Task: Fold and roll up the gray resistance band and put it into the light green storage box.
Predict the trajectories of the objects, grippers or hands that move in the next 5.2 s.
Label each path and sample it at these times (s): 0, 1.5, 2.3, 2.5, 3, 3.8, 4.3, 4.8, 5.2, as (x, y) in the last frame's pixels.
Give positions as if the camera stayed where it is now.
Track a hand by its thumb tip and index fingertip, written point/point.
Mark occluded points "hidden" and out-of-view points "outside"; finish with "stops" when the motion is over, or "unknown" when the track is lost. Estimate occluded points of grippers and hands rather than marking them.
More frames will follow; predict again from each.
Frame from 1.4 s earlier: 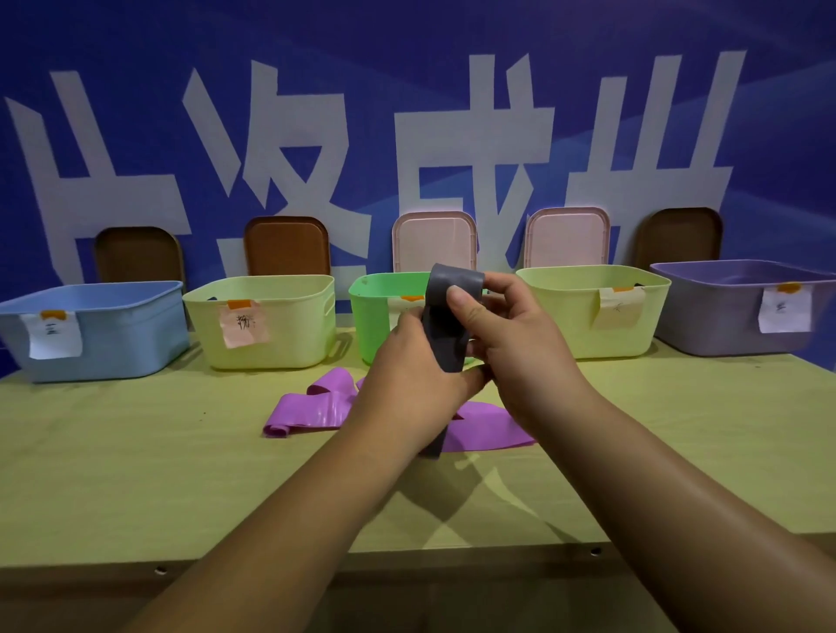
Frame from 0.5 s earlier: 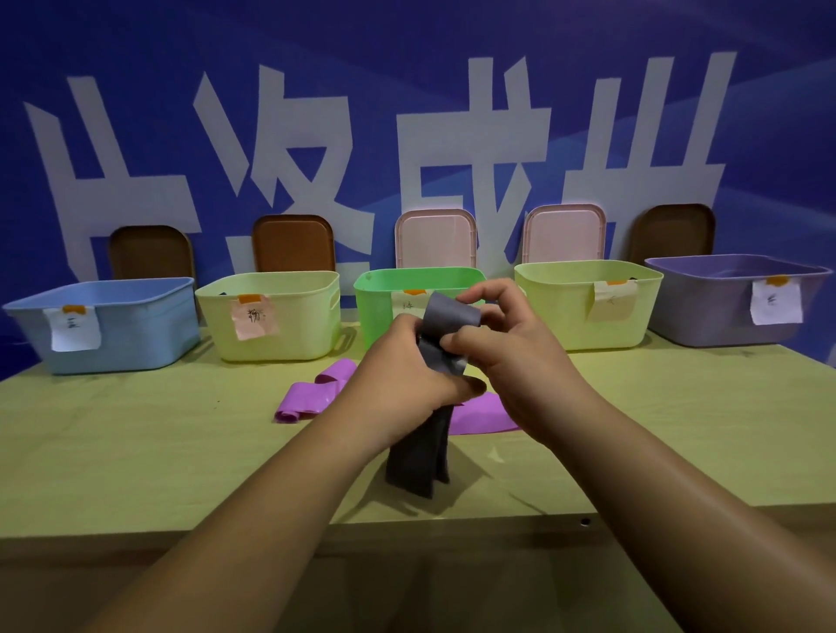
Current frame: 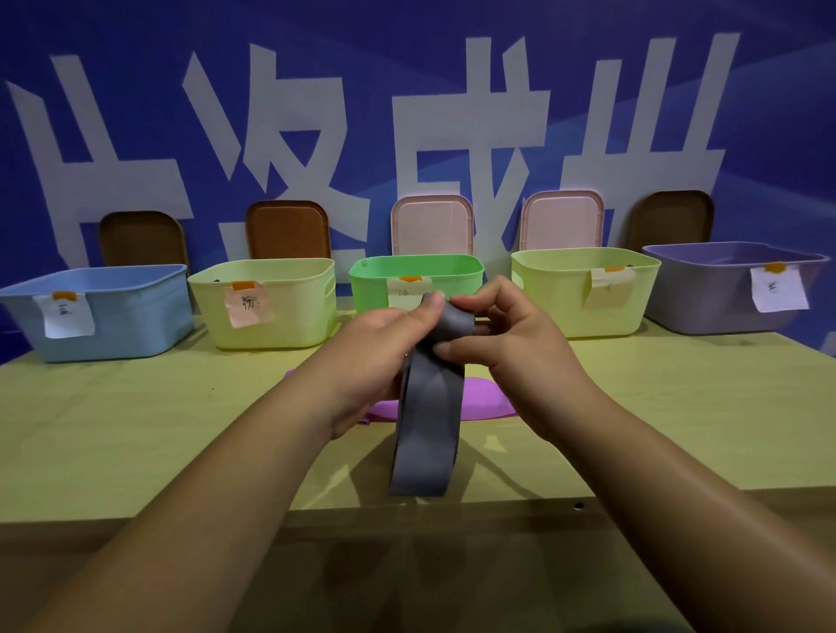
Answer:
gray resistance band: (430, 392) (457, 321) (495, 284) (511, 276) (536, 218) (601, 234) (602, 273) (605, 288) (607, 286)
left hand: (444, 299)/(456, 323) (447, 305)/(455, 307) (496, 287)/(476, 269) (506, 273)/(502, 265) (539, 222)/(528, 223) (598, 236)/(592, 248) (605, 269)/(592, 290) (608, 289)/(586, 302) (609, 283)/(586, 300)
right hand: (441, 356)/(457, 318) (467, 336)/(477, 280) (475, 302)/(508, 262) (501, 299)/(525, 255) (543, 230)/(552, 210) (635, 235)/(628, 230) (662, 260)/(631, 256) (659, 268)/(630, 260) (656, 267)/(626, 259)

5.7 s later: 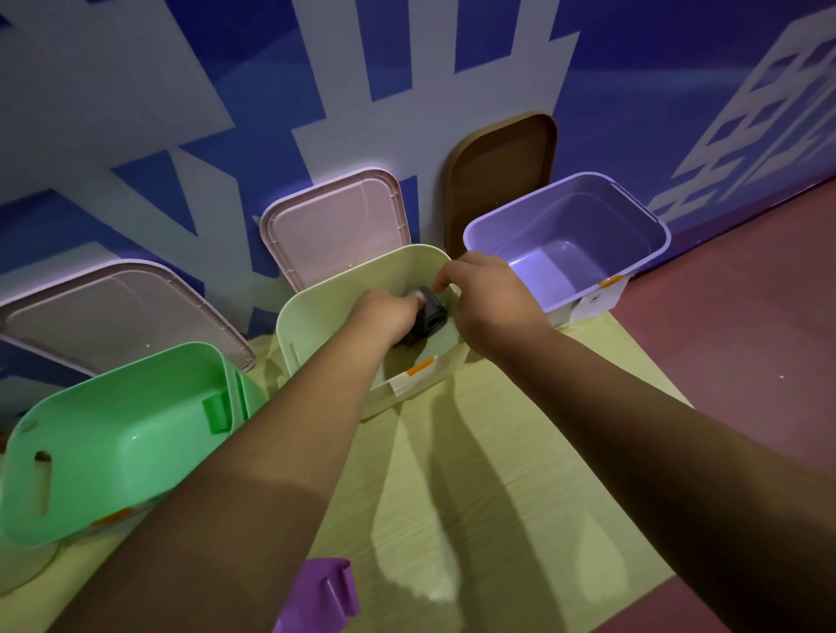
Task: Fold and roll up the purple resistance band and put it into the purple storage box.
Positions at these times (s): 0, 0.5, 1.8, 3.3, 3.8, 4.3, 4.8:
gray resistance band: (426, 316) (386, 367) hidden hidden hidden hidden hidden
purple resistance band: hidden hidden (205, 609) (220, 628) (210, 632) outside outside
purple resistance band: (317, 595) (317, 595) outside outside stops
left hand: (420, 288)/(406, 321) (227, 493)/(246, 498) outside/(162, 616) (212, 629)/(200, 628) (177, 628)/(189, 630) (184, 632)/(198, 632) outside
right hand: (474, 299)/(440, 284) (319, 444)/(294, 441) (245, 581)/(244, 574) outside/(223, 592) outside/(242, 601) outside outside

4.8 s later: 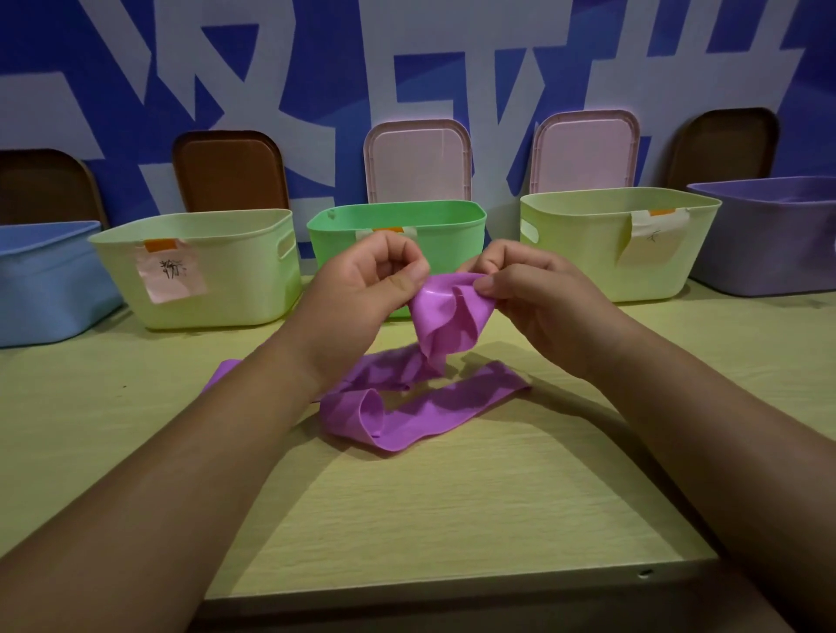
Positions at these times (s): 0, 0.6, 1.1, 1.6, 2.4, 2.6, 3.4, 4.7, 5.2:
purple resistance band: (451, 313) (440, 323) (437, 289) outside (553, 270) (538, 241) (390, 376) (386, 403) (417, 400)
left hand: (416, 273)/(425, 274) (408, 262)/(413, 261) (416, 282)/(331, 295) outside outside outside unknown
right hand: (481, 291)/(485, 288) (463, 287)/(484, 281) (453, 268)/(468, 264) outside outside outside unknown

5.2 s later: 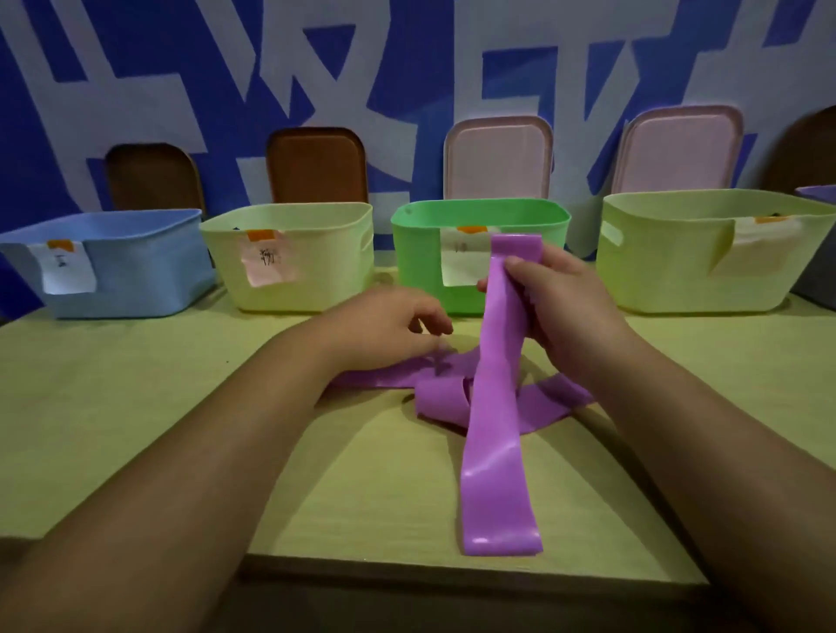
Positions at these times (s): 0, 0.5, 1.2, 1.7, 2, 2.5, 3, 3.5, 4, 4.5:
purple resistance band: (498, 398) (511, 409) (501, 405) (501, 405) (498, 408) (498, 408) (494, 405) (493, 400) (510, 410) (660, 318)
purple resistance band: (398, 375) (415, 370) (410, 313) (424, 317) (420, 318) (415, 322) (409, 339) (414, 345) (414, 293) (302, 97)
left hand: (447, 347)/(452, 334) (440, 356)/(449, 339) (414, 281)/(427, 280) (441, 282)/(449, 260) (438, 283)/(439, 250) (440, 285)/(438, 277) (437, 277)/(438, 272) (438, 273)/(440, 263) (434, 246)/(438, 267) (377, 59)/(343, 169)
right hand: (510, 267)/(494, 262) (512, 266)/(493, 267) (487, 279)/(467, 276) (475, 281)/(457, 277) (473, 283)/(455, 281) (473, 283)/(455, 281) (471, 286)/(449, 276) (484, 278)/(464, 271) (491, 277)/(480, 272) (515, 107)/(478, 104)

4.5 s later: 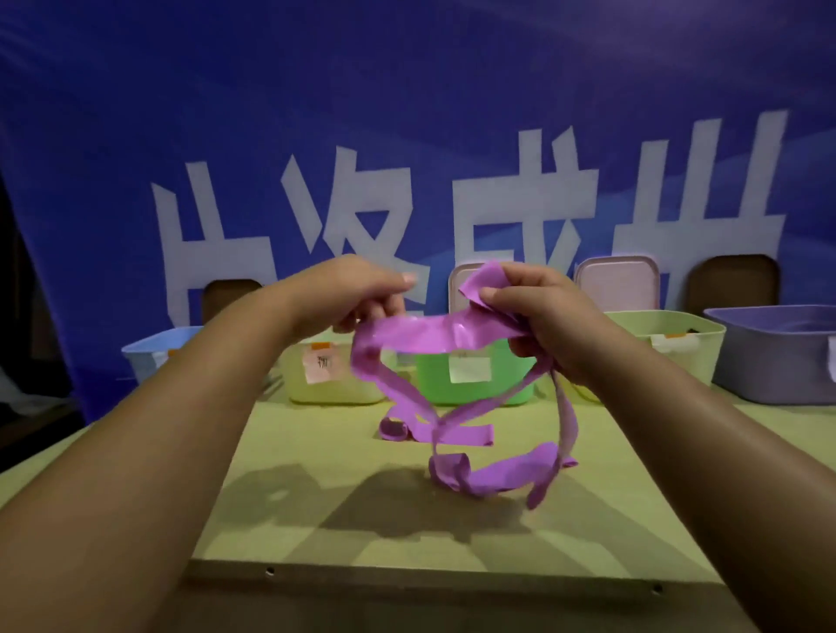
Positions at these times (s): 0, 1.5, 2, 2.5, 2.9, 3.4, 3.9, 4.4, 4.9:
purple resistance band: (562, 398) (614, 420) (575, 421) (555, 389) (516, 429) (511, 423) (533, 422) (518, 404) (514, 422)
purple resistance band: (418, 337) (535, 415) (518, 417) (453, 375) (476, 373) (480, 396) (490, 411) (486, 402) (488, 417)
left hand: (420, 282)/(401, 323) (514, 280)/(519, 307) (482, 270)/(487, 267) (482, 223)/(486, 222) (491, 225)/(499, 227) (497, 247)/(507, 249) (506, 233)/(510, 233) (507, 242)/(515, 238) (494, 239)/(502, 239)
right hand: (483, 296)/(466, 297) (547, 264)/(524, 264) (533, 284)/(502, 275) (550, 262)/(520, 262) (498, 280)/(484, 288) (503, 287)/(495, 300) (513, 271)/(508, 272) (508, 275)/(502, 293) (505, 277)/(505, 296)

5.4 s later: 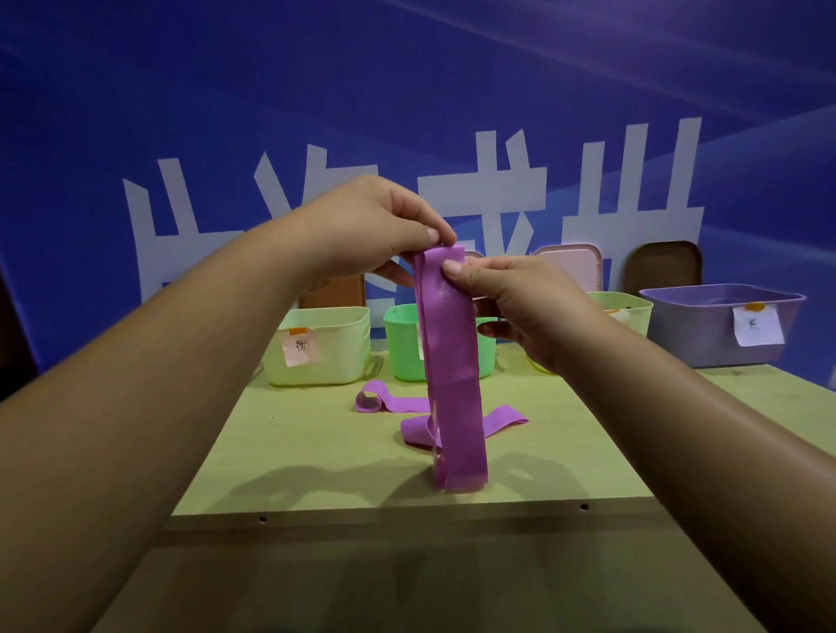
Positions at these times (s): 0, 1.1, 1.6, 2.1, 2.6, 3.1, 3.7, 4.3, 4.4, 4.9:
purple resistance band: (455, 369) (452, 375) (449, 373) (452, 373) (452, 355) (427, 343) (441, 395) (465, 458) (466, 457) (473, 452)
purple resistance band: (438, 369) (438, 371) (435, 373) (439, 373) (444, 355) (422, 343) (437, 395) (463, 458) (464, 457) (473, 454)
left hand: (434, 232)/(453, 240) (433, 237)/(450, 231) (426, 234)/(447, 234) (443, 220)/(454, 225) (431, 219)/(439, 208) (412, 216)/(418, 205) (428, 289)/(433, 280) (445, 348)/(448, 339) (438, 344)/(442, 341) (442, 402)/(449, 389)
right hand: (445, 265)/(446, 278) (440, 266)/(439, 284) (439, 264)/(442, 285) (439, 264)/(438, 283) (419, 260)/(424, 278) (412, 295)/(403, 294) (422, 361)/(403, 372) (438, 354)/(440, 367) (438, 369)/(439, 376) (460, 356)/(458, 358)

